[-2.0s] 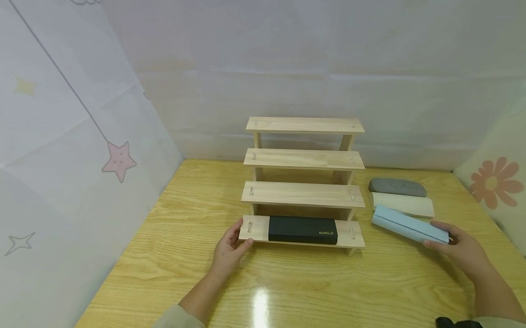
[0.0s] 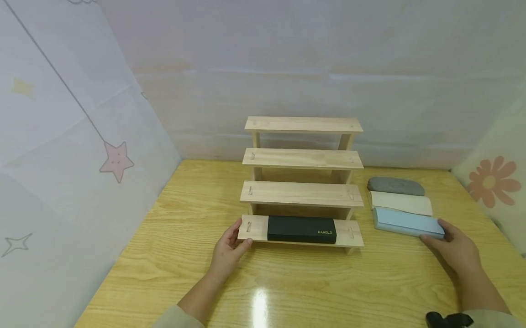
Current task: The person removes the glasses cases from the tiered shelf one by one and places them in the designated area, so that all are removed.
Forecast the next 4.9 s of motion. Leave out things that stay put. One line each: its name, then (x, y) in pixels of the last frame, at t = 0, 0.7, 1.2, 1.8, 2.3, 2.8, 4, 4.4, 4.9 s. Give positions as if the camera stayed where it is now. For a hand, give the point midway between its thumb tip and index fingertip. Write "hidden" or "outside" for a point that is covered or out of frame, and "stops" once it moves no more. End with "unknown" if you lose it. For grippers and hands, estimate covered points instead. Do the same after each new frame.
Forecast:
right hand: (427, 226) (426, 221) (426, 219) (417, 212) (397, 210) (379, 212) (339, 224) (328, 225) (317, 226)

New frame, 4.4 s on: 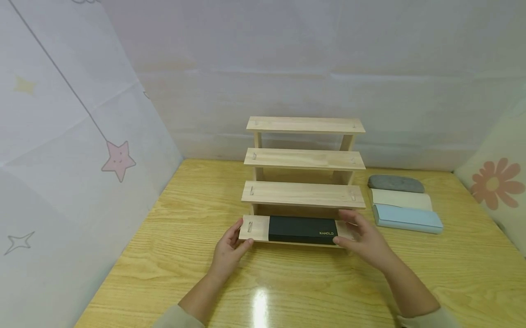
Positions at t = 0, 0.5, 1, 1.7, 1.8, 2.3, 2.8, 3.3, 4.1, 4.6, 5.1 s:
black glasses case with gold lettering: (303, 230) (303, 230) (304, 231) (305, 230) (304, 230) (309, 230) (318, 232) (331, 231) (350, 228) (365, 223) (382, 219)
right hand: (329, 226) (318, 226) (313, 227) (311, 231) (311, 231) (316, 230) (326, 232) (340, 232) (360, 230) (375, 227) (394, 224)

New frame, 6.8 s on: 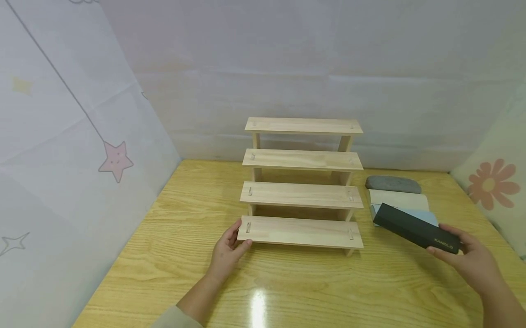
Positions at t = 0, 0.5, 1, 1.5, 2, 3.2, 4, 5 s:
black glasses case with gold lettering: (417, 230) (415, 236) (416, 240) (416, 245) (413, 250) (414, 248) (414, 242) (412, 239)
right hand: (427, 234) (426, 240) (425, 243) (427, 247) (424, 251) (422, 251) (431, 242) (432, 239)

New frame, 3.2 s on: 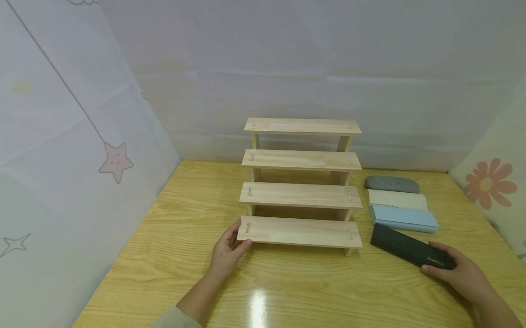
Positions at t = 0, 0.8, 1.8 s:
right hand: (420, 250) (430, 242) (431, 238)

